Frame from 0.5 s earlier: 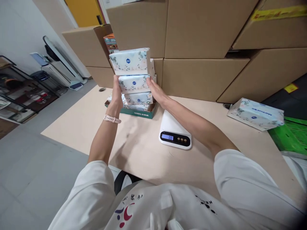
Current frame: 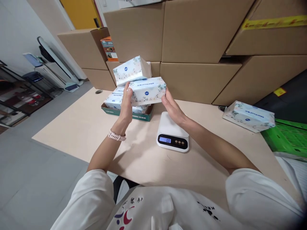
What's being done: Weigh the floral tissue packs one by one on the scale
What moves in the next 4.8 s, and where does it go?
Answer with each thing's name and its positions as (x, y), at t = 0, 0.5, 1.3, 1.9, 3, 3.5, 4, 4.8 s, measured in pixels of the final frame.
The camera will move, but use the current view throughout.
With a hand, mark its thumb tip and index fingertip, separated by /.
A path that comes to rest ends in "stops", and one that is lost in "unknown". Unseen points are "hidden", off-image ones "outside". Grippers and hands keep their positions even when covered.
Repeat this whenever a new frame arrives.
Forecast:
floral tissue pack: (147, 91) (157, 104) (178, 117) stops
left hand: (131, 86)/(129, 78) (148, 105)/(138, 91) (169, 120)/(165, 105) (151, 116)/(155, 113) stops
right hand: (162, 94)/(160, 81) (168, 110)/(171, 94) (192, 130)/(191, 117) (207, 126)/(197, 120) (207, 126)/(193, 122) stops

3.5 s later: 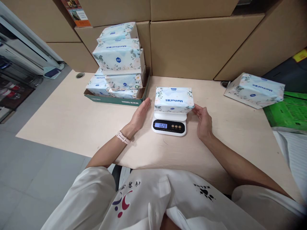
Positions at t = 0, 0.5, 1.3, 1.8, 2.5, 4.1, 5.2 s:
floral tissue pack: (255, 91) (255, 91) (255, 91) (255, 91) (255, 91) (261, 88) (257, 88)
floral tissue pack: (174, 100) (174, 100) (174, 100) (174, 100) (174, 100) hidden (215, 88)
right hand: (206, 106)/(190, 104) (206, 106)/(190, 104) (206, 106)/(189, 104) (206, 106)/(190, 105) (206, 106)/(189, 105) (263, 93)/(283, 86) (177, 60)/(165, 62)

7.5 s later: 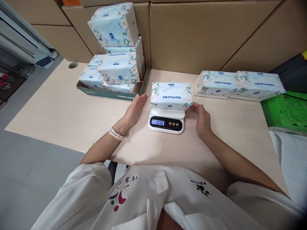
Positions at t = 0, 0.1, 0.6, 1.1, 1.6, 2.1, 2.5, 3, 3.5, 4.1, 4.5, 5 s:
floral tissue pack: (171, 96) (171, 96) (171, 96) (171, 96) (224, 73) (277, 71) (282, 72) stops
floral tissue pack: (119, 68) (119, 68) (119, 68) (119, 68) (119, 68) (119, 68) (119, 68) (124, 68) (173, 97) stops
left hand: (138, 93)/(148, 93) (138, 93)/(149, 93) (140, 94)/(148, 98) (146, 98)/(149, 91) (203, 91)/(200, 73) unknown
right hand: (202, 103)/(187, 102) (202, 103)/(187, 102) (201, 104)/(187, 102) (201, 105)/(191, 99) (253, 90)/(247, 72) outside (261, 62)/(238, 65) (150, 46)/(134, 56) (198, 94)/(182, 87) (204, 109)/(193, 103) (202, 110)/(191, 104) (201, 110)/(190, 106)

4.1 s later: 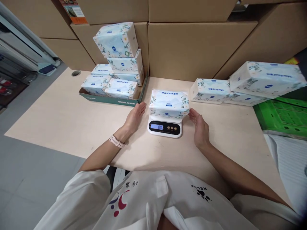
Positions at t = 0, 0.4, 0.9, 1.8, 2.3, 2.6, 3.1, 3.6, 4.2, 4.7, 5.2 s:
floral tissue pack: (169, 103) (169, 103) (169, 103) (169, 103) (174, 101) (222, 69) (224, 75) stops
floral tissue pack: (121, 88) (121, 88) (121, 88) (121, 88) (121, 88) (121, 88) (121, 88) (121, 88) (123, 90) (121, 74) (168, 101)
right hand: (199, 114)/(189, 108) (198, 115)/(188, 109) (197, 115)/(187, 110) (195, 115)/(185, 113) (186, 117)/(187, 103) (228, 84)/(234, 72) (223, 90)/(237, 75) (155, 91)/(151, 92) (128, 90)/(135, 91) (132, 74)/(134, 76) (188, 102)/(179, 94)

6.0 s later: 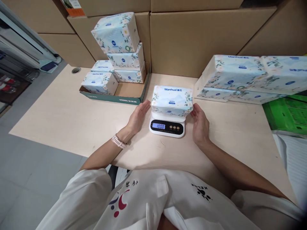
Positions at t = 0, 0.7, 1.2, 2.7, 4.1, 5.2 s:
floral tissue pack: (172, 100) (172, 100) (172, 100) (172, 100) outside outside
floral tissue pack: (116, 33) (116, 33) (116, 33) (116, 33) (116, 33) (144, 39)
left hand: (142, 102)/(149, 99) (141, 102)/(151, 101) (141, 102)/(151, 101) (146, 103)/(152, 99) (266, 85)/(273, 56) (111, 41)/(123, 32)
right hand: (201, 110)/(194, 102) (198, 111)/(190, 105) (201, 112)/(191, 105) (201, 116)/(193, 106) outside unknown

